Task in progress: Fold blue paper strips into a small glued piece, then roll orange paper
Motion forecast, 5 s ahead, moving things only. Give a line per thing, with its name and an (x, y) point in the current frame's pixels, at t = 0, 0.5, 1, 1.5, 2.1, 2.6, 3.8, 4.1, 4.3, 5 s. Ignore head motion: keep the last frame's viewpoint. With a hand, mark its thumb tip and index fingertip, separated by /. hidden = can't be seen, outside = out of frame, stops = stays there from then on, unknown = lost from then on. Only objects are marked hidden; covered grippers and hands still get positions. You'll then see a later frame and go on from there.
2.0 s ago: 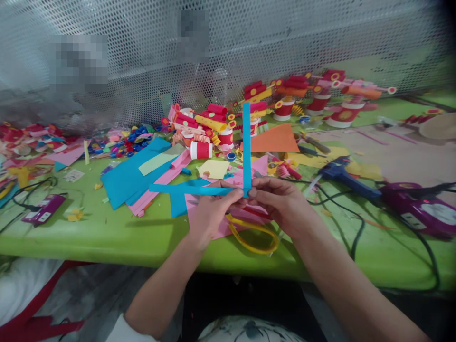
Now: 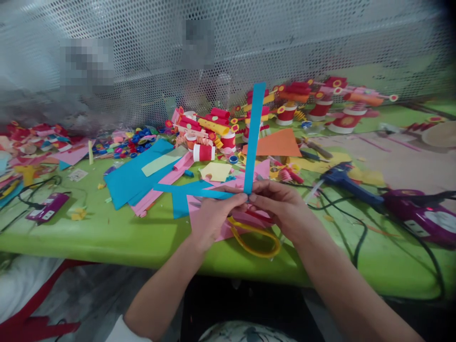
right hand: (249, 198)/(250, 190) (251, 197)/(251, 190) (252, 195)/(250, 194) (255, 193)/(253, 188) (252, 192)/(252, 196) (251, 190)/(251, 195) (248, 193)/(248, 196) (252, 190)/(253, 196) stops

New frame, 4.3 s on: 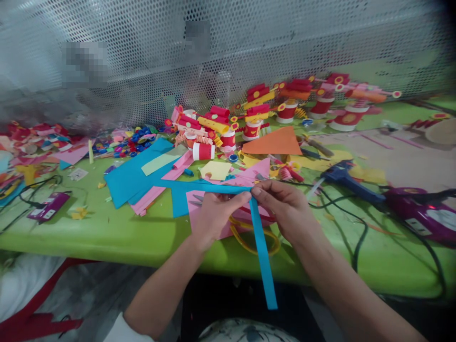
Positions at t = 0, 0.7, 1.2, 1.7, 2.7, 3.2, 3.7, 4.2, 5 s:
joined blue paper strips: (252, 193) (251, 191) (251, 192) (251, 193) (252, 192) (253, 193) (248, 191) (248, 195) (236, 179)
left hand: (252, 192)/(250, 186) (244, 194)/(246, 195) (247, 188)/(245, 192) (250, 188)/(248, 194) (252, 195)/(248, 191) (250, 192)/(249, 194) (247, 190)/(247, 193) (249, 196)/(244, 200) (234, 181)/(229, 184)
right hand: (251, 188)/(251, 195) (250, 187)/(253, 197) (251, 188)/(254, 198) (247, 193)/(253, 197) (251, 193)/(252, 195) (250, 195)/(251, 197) (249, 192)/(249, 192) (248, 196)/(245, 197) (239, 201)/(243, 176)

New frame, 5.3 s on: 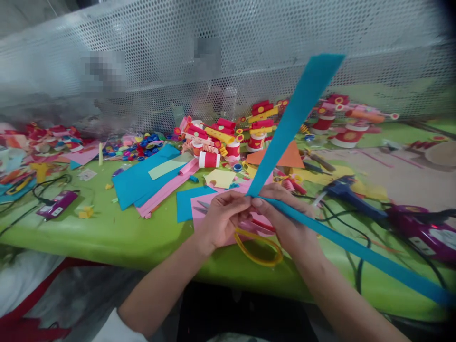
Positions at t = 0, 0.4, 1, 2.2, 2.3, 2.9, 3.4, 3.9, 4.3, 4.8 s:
joined blue paper strips: (254, 195) (252, 211) (257, 263) (255, 268) (255, 269) (255, 268) (248, 258) (250, 263) (247, 266) (246, 265)
left hand: (251, 200)/(247, 200) (254, 211)/(247, 221) (250, 270)/(258, 282) (252, 266)/(247, 260) (251, 266)/(247, 262) (254, 264)/(247, 254) (248, 256)/(241, 247) (250, 266)/(247, 249) (246, 266)/(245, 259) (246, 266)/(242, 258)
right hand: (252, 200)/(252, 203) (253, 213)/(255, 218) (256, 281)/(261, 278) (259, 279)/(257, 267) (260, 281)/(258, 267) (260, 266)/(254, 261) (252, 261)/(250, 239) (253, 264)/(250, 255) (251, 268)/(249, 261) (251, 269)/(248, 262)

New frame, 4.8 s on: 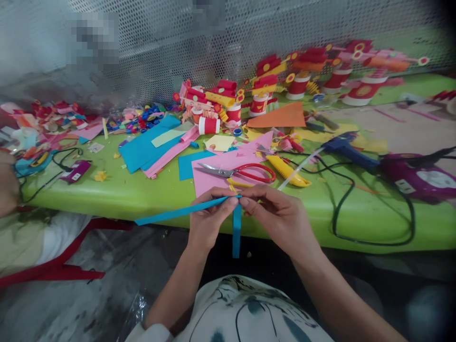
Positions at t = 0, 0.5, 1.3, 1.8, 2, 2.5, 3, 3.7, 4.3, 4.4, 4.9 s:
joined blue paper strips: (237, 199) (237, 201) (234, 194) (237, 193) (236, 194) (240, 195) (247, 194) (244, 195) (245, 197) (244, 196) (239, 192)
left hand: (237, 199)/(234, 195) (236, 199)/(235, 198) (235, 191)/(235, 193) (235, 191)/(234, 188) (236, 191)/(237, 193) (243, 196)/(244, 191) (244, 201)/(246, 196) (241, 189)/(240, 195) (243, 188)/(242, 192) (243, 188)/(241, 192) (233, 184)/(235, 191)
right hand: (241, 201)/(239, 197) (242, 202)/(242, 201) (249, 191)/(240, 193) (239, 199)/(241, 194) (240, 200)/(241, 196) (243, 194)/(243, 195) (251, 191)/(250, 196) (250, 194)/(247, 199) (247, 192)/(246, 196) (248, 192)/(246, 196) (240, 203)/(238, 189)

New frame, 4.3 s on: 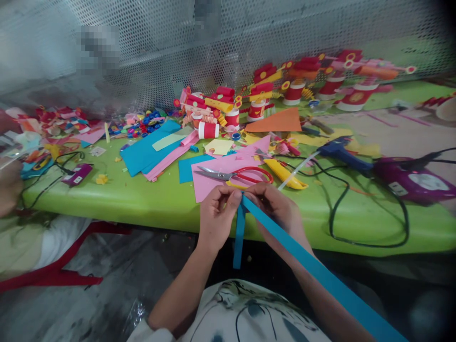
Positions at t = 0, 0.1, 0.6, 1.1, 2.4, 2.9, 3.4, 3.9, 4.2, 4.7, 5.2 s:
left hand: (241, 191)/(240, 194) (240, 190)/(239, 194) (231, 186)/(233, 194) (243, 203)/(238, 183) (237, 192)/(236, 190) (237, 193)/(236, 194) (233, 191)/(235, 193) (240, 201)/(243, 187) (241, 204)/(243, 192) (237, 198)/(238, 187) (232, 192)/(234, 191)
right hand: (244, 194)/(243, 198) (245, 194)/(243, 198) (237, 205)/(235, 191) (244, 191)/(245, 190) (241, 192)/(242, 193) (240, 195)/(240, 195) (241, 193)/(242, 189) (243, 192)/(243, 187) (244, 190)/(244, 188) (242, 192)/(241, 190) (233, 197)/(233, 194)

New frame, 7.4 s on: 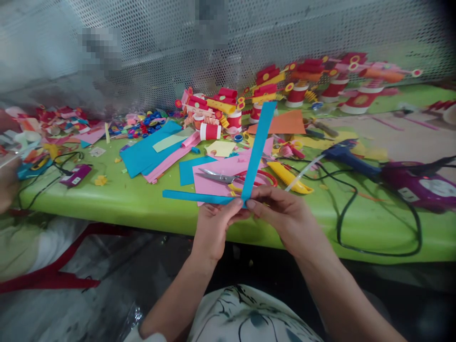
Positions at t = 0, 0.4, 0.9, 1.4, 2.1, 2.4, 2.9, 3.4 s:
right hand: (245, 204)/(247, 197) (251, 202)/(248, 198) (252, 198)/(243, 196) (247, 195)/(243, 190) (245, 193)/(245, 199) (246, 193)/(247, 202) (244, 196)/(246, 199) (248, 194)/(253, 201)

